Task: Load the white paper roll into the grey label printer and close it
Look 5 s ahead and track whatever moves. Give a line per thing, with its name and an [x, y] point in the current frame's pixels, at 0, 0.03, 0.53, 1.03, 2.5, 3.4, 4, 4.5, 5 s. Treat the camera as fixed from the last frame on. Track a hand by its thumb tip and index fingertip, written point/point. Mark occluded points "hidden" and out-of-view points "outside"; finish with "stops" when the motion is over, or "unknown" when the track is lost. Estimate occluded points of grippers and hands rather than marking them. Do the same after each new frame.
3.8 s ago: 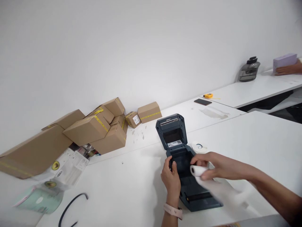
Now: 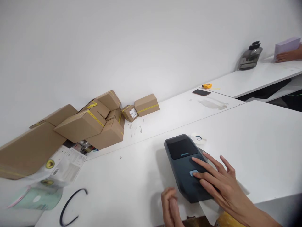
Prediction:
grey label printer: [189, 168] [189, 168] [191, 166] [186, 160] [185, 158] [185, 158] [185, 158] [185, 158] [185, 161]
large white paper roll: [198, 141] [198, 141] [198, 141] [198, 141] [198, 141] [204, 133] [184, 159] stops
small white paper roll: [187, 164] [187, 164] [187, 164] [187, 164] [225, 156] [219, 157] [216, 158] stops
left hand: [170, 196]/[174, 187] [170, 196]/[174, 187] [160, 166]/[164, 157] [175, 153]/[165, 146] [170, 152]/[162, 145] [170, 153]/[166, 147] [167, 154]/[167, 152] stops
right hand: [202, 183]/[193, 174] [202, 184]/[194, 174] [203, 153]/[197, 134] [179, 111]/[178, 101] [221, 158]/[214, 152] [206, 141]/[192, 128] [195, 171]/[179, 156] [186, 169]/[174, 154] [179, 102]/[170, 108]

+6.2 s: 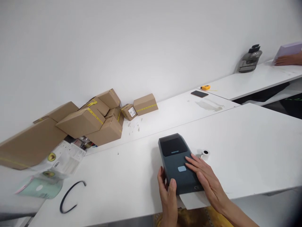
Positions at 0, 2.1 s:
grey label printer: [179, 164] [178, 156]
left hand: [170, 180]/[161, 170] [146, 157]/[144, 145]
right hand: [196, 174]/[185, 164] [194, 155]/[186, 138]

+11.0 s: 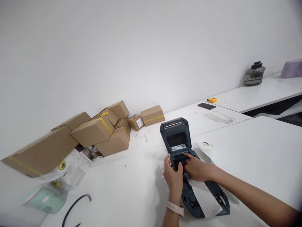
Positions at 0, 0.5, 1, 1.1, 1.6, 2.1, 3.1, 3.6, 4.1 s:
grey label printer: [190, 170] [190, 170] [190, 170] [190, 170] [190, 170] [190, 170] [190, 170] [195, 177] [195, 178]
large white paper roll: [205, 148] [205, 148] [205, 148] [205, 148] [205, 147] [189, 165] [188, 169] stops
small white paper roll: [190, 175] [210, 174] [237, 173] [228, 169] [224, 168] stops
left hand: [178, 163]/[169, 155] [175, 164]/[169, 155] [175, 163]/[169, 156] [175, 163]/[169, 156] [176, 163]/[172, 156] [175, 163]/[179, 162] [178, 186]/[173, 179] unknown

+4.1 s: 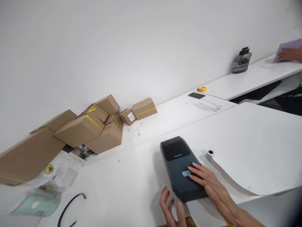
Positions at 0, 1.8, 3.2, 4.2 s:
grey label printer: [183, 168] [179, 164] stops
large white paper roll: [178, 160] [178, 160] [178, 160] [198, 148]
left hand: [172, 195]/[164, 185] [166, 195]/[167, 186] [168, 156]/[162, 150] [165, 155]/[162, 150]
right hand: [204, 187]/[189, 176] [196, 182]/[186, 175] [172, 147]/[167, 142] [207, 153]/[183, 140]

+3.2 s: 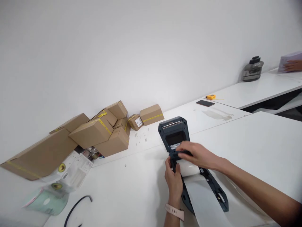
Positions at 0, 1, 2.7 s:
large white paper roll: [188, 168] [209, 155] [199, 144]
right hand: [181, 153]/[176, 148] [219, 160]/[193, 146] [214, 168]/[205, 163]

